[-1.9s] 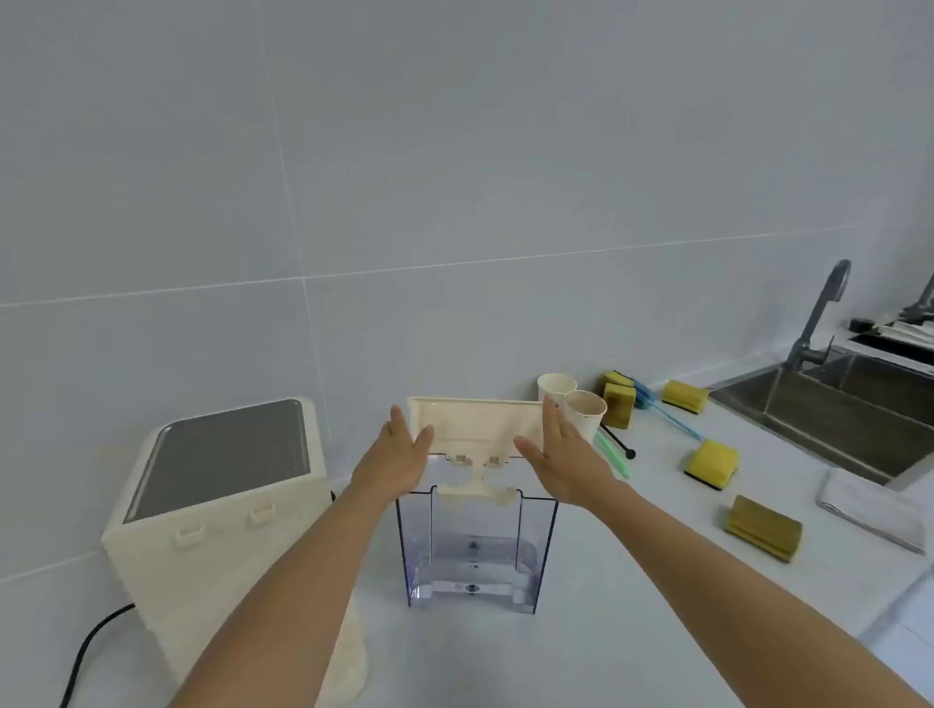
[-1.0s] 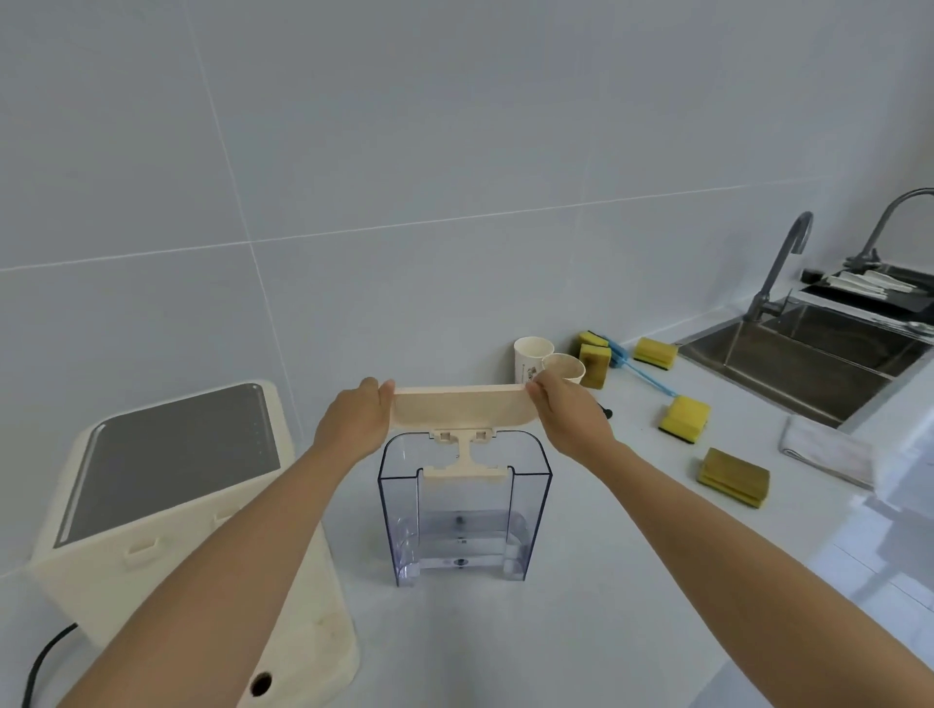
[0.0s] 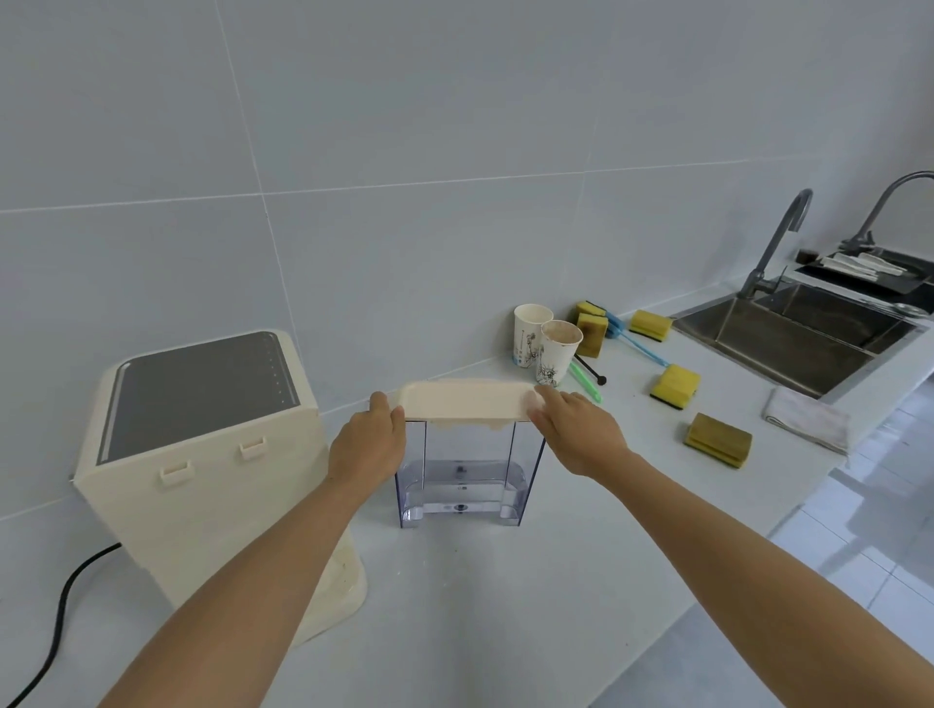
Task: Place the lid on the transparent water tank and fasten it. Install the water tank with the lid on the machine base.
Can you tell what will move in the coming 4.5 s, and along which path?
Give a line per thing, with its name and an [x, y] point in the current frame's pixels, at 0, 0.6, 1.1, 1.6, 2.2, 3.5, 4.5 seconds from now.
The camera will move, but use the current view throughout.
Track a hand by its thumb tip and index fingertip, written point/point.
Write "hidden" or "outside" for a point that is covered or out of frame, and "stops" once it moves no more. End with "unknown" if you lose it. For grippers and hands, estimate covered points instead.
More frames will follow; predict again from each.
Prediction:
cream plastic tank lid: [467, 400] [458, 401] [468, 401] [459, 413] [460, 401] [446, 410] [456, 410]
transparent water tank: [466, 470] [466, 468] [465, 474] [455, 507] [455, 504] [453, 481] [455, 484]
left hand: [392, 402]/[380, 413] [442, 414]/[384, 437] [474, 384]/[398, 398] [473, 392]/[461, 378] [506, 443]/[429, 393] [422, 444]/[388, 390] [431, 514]/[391, 453]
right hand: [531, 402]/[537, 387] [503, 382]/[510, 388] [511, 400]/[521, 414] [478, 436]/[503, 448] [438, 365]/[435, 348] [480, 389]/[494, 379] [493, 491]/[504, 433]

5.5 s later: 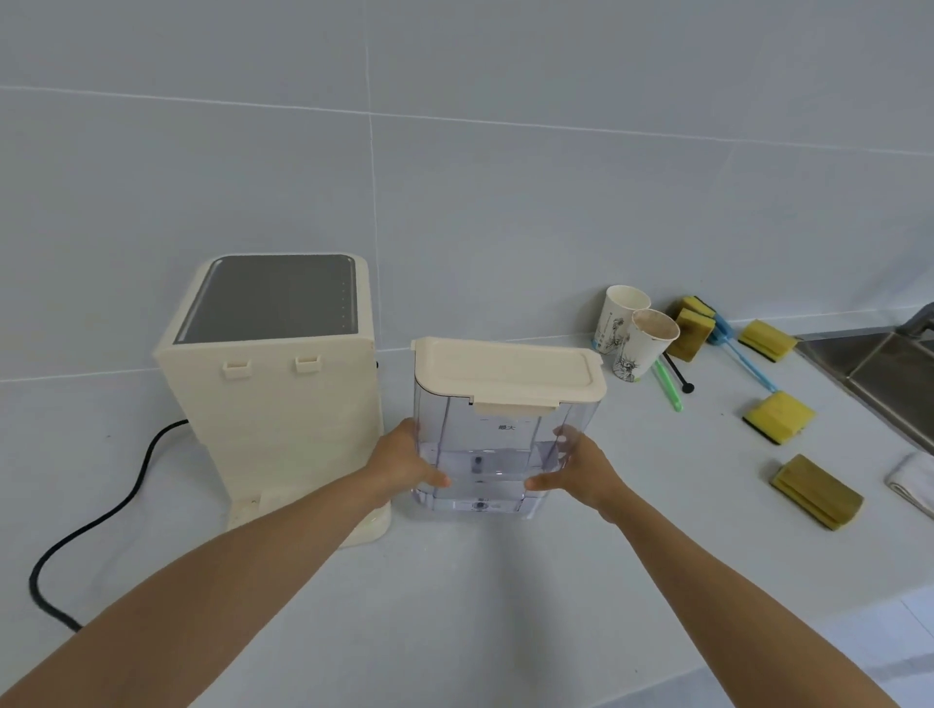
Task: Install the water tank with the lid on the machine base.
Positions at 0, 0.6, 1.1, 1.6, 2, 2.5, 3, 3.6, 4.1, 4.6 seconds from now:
cream plastic tank lid: [509, 372] [358, 351] [250, 287] [272, 278] [282, 283] [293, 310] [295, 344] [299, 361] [302, 366] [295, 368]
transparent water tank: [492, 454] [367, 466] [263, 423] [274, 408] [284, 407] [287, 421] [292, 448] [296, 457] stops
left hand: [450, 482]/[421, 430] [315, 524]/[297, 486] [192, 485]/[188, 432] [206, 462]/[200, 410] [216, 456]/[213, 399] [221, 469]/[217, 406] [229, 495]/[229, 432] [233, 507]/[231, 439] [236, 512]/[234, 438] [234, 515]/[244, 462]
right hand: [522, 483]/[540, 436] [409, 490]/[433, 427] [310, 458]/[321, 384] [317, 430]/[342, 372] [323, 430]/[357, 364] [324, 449]/[360, 389] [326, 467]/[361, 408] [331, 478]/[361, 422] [334, 480]/[367, 421] [330, 479]/[372, 421]

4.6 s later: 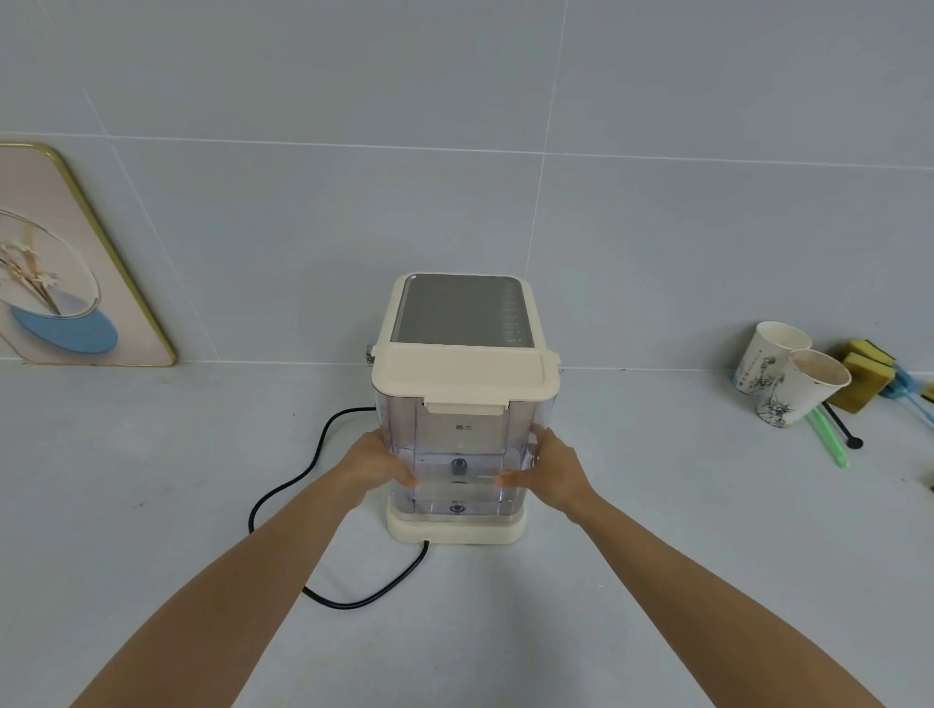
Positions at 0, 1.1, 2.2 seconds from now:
left hand: [413, 494]/[416, 450] [414, 491]/[411, 450] [410, 477]/[396, 448]

